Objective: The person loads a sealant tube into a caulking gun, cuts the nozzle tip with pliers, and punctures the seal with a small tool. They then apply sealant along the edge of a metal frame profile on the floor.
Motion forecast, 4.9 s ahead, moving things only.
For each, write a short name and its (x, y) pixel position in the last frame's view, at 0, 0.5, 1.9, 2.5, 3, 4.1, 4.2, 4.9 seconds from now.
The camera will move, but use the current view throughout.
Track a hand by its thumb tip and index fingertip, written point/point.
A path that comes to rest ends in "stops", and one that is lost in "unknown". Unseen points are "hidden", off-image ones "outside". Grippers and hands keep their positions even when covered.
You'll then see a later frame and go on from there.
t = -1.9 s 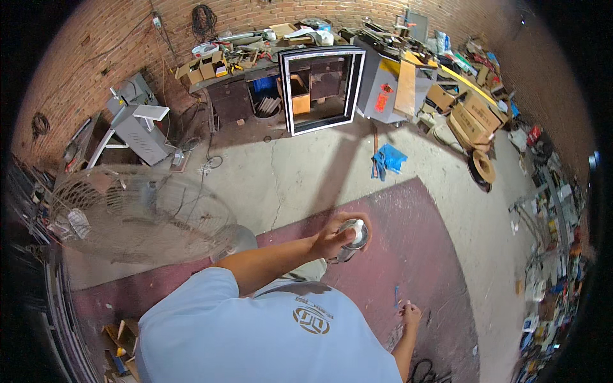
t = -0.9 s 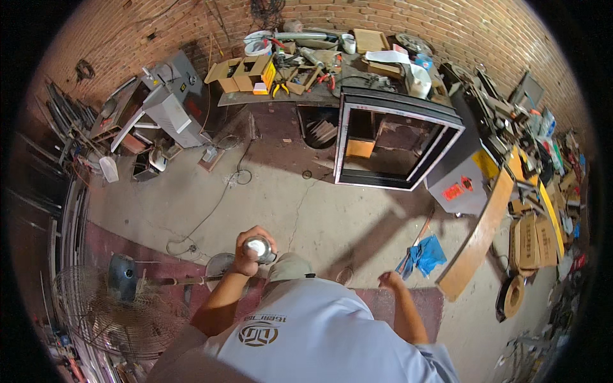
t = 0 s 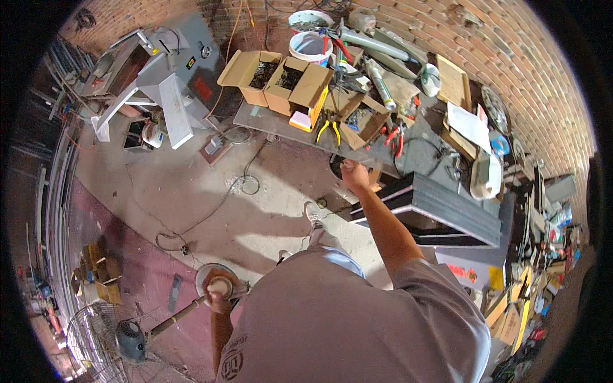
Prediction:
caulking gun with white nozzle: (221, 287) (227, 267) (238, 277) (240, 281) (237, 282) (239, 284) (239, 285) (237, 295)
yellow and black cutting pliers: (330, 125) (330, 126) (259, 176) (271, 179) (260, 173) (269, 175) (270, 176) (272, 158)
left hand: (212, 295)/(225, 276) (223, 266)/(233, 257) (267, 208)/(259, 224) (271, 207)/(263, 228) (266, 201)/(262, 228) (269, 200)/(266, 227) (269, 200)/(266, 227) (268, 206)/(270, 228)
right hand: (341, 167)/(346, 166) (332, 141)/(339, 146) (306, 184)/(291, 173) (313, 182)/(300, 171) (303, 177)/(284, 164) (311, 172)/(293, 162) (312, 173)/(297, 164) (307, 163)/(296, 151)

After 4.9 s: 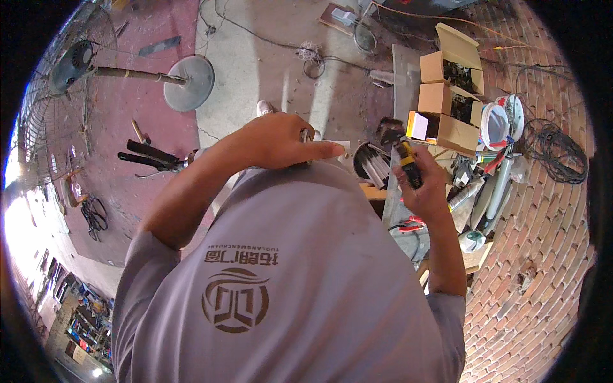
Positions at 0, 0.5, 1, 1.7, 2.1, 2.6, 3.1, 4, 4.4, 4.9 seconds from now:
caulking gun with white nozzle: (199, 158) (294, 138) (311, 149) (312, 152) (299, 161) (296, 167) (295, 170) (311, 127) (334, 134) (332, 140)
yellow and black cutting pliers: (403, 152) (375, 155) (385, 163) (374, 134) (361, 169) (367, 162) (373, 157) (386, 162) (392, 166) (387, 168)
left hand: (335, 153)/(300, 149) (310, 171)/(309, 150) (310, 185)/(326, 155) (292, 195)/(350, 148) (305, 205)/(331, 159) (311, 223)/(329, 164) (305, 218)/(332, 164) (317, 147)/(312, 126) (344, 159)/(328, 134) (344, 167)/(327, 142)
right hand: (392, 174)/(403, 157) (383, 188)/(365, 168) (367, 196)/(373, 151) (321, 184)/(323, 158) (306, 199)/(310, 179) (310, 191)/(308, 174) (307, 188)/(307, 166) (380, 167)/(388, 170) (384, 168)/(397, 172) (408, 183)/(412, 179)

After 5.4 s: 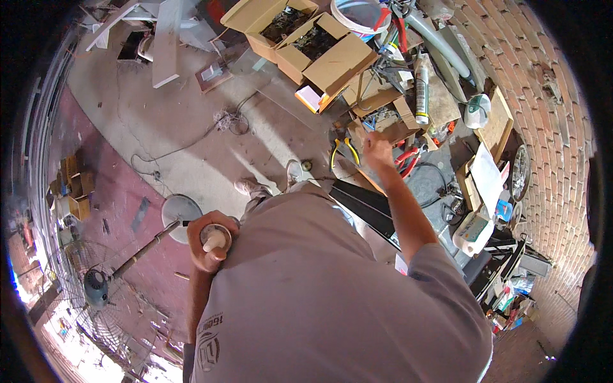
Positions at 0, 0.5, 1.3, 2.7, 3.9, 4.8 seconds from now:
caulking gun with white nozzle: (215, 237) (216, 234) (229, 229) (251, 374) outside (245, 382)
yellow and black cutting pliers: (342, 145) (341, 141) (423, 174) hidden hidden hidden
long blue screw: (370, 136) hidden hidden outside stops
left hand: (218, 258)/(231, 228) (220, 248)/(225, 217) (249, 250)/(242, 231) (255, 379)/(251, 366) outside/(247, 376) outside/(243, 375)
right hand: (363, 141)/(367, 139) (350, 151)/(354, 148) (427, 150)/(424, 154) outside stops

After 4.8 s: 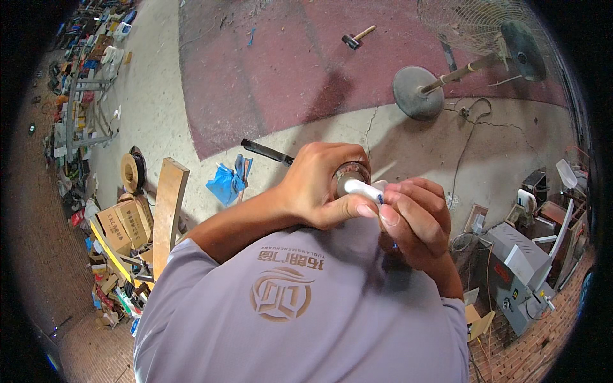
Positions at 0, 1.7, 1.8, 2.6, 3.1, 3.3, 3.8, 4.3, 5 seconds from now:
caulking gun with white nozzle: (350, 178) (358, 159) (358, 159) (364, 186) (359, 199) (357, 200) (352, 202) (343, 202) (346, 202)
long blue screw: (383, 205) (457, 152) (454, 156) (416, 216) (405, 235) (402, 238) (393, 245) (391, 242) (387, 242)
left hand: (374, 221)/(360, 179) (386, 182)/(366, 169) (385, 185)/(367, 170) (375, 232)/(374, 183) (367, 246)/(369, 196) (368, 246)/(366, 201) (359, 254)/(363, 200) (353, 250)/(354, 202) (357, 246)/(355, 203)
right hand: (372, 217)/(375, 210) (461, 157)/(453, 144) (458, 161)/(450, 147) (406, 220)/(413, 205) (398, 236)/(401, 225) (400, 239)/(401, 232) (388, 246)/(390, 237) (384, 241)/(385, 234) (382, 245)/(387, 234)

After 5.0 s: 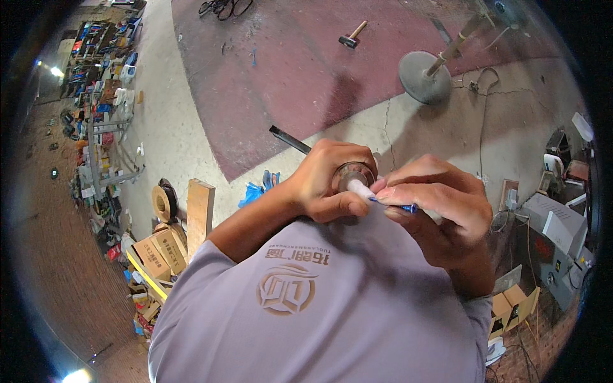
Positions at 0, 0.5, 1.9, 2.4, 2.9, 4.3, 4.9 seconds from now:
caulking gun with white nozzle: (352, 179) (357, 178) (364, 174) (365, 177) (365, 176) (369, 183) (375, 191)
long blue screw: (393, 204) (404, 190) (418, 201) (419, 199) (415, 199) (412, 187) (415, 199)
left hand: (369, 219)/(366, 182) (378, 214)/(364, 183) (389, 205)/(372, 183) (390, 208)/(373, 188) (390, 205)/(372, 189) (387, 219)/(388, 194) (385, 234)/(394, 204)
right hand: (390, 209)/(389, 194) (398, 201)/(396, 190) (410, 207)/(410, 188) (412, 212)/(412, 195) (413, 209)/(409, 191) (406, 201)/(409, 195) (420, 195)/(407, 205)

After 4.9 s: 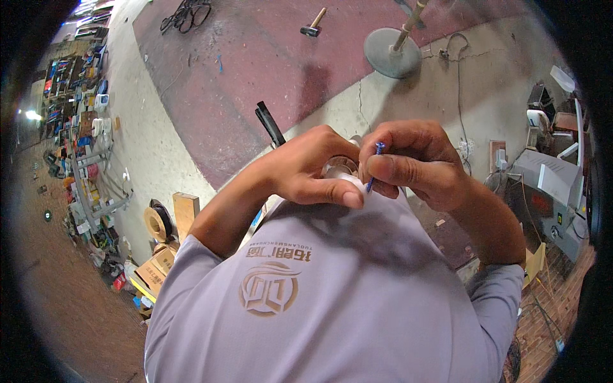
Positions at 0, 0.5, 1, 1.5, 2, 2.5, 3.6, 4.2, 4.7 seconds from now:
caulking gun with white nozzle: (339, 169) (343, 164) (353, 165) (343, 179) (350, 179) (346, 166) (404, 114) (408, 91) (372, 140)
long blue screw: (374, 167) (380, 164) (398, 187) (409, 192) (414, 200) (421, 182) hidden hidden (473, 144)
left hand: (354, 211)/(365, 180) (352, 207)/(363, 180) (380, 202)/(348, 188) (384, 209)/(373, 188) (388, 210)/(377, 201) (394, 190)/(374, 191) (442, 84)/(441, 121) (463, 100)/(450, 88) (403, 162)/(395, 154)
right hand: (377, 162)/(368, 176) (388, 150)/(372, 168) (414, 194)/(411, 179) (412, 207)/(421, 194) (416, 219)/(409, 206) (422, 200)/(412, 182) (406, 98)/(394, 77) (416, 97)/(404, 94) (475, 158)/(470, 140)

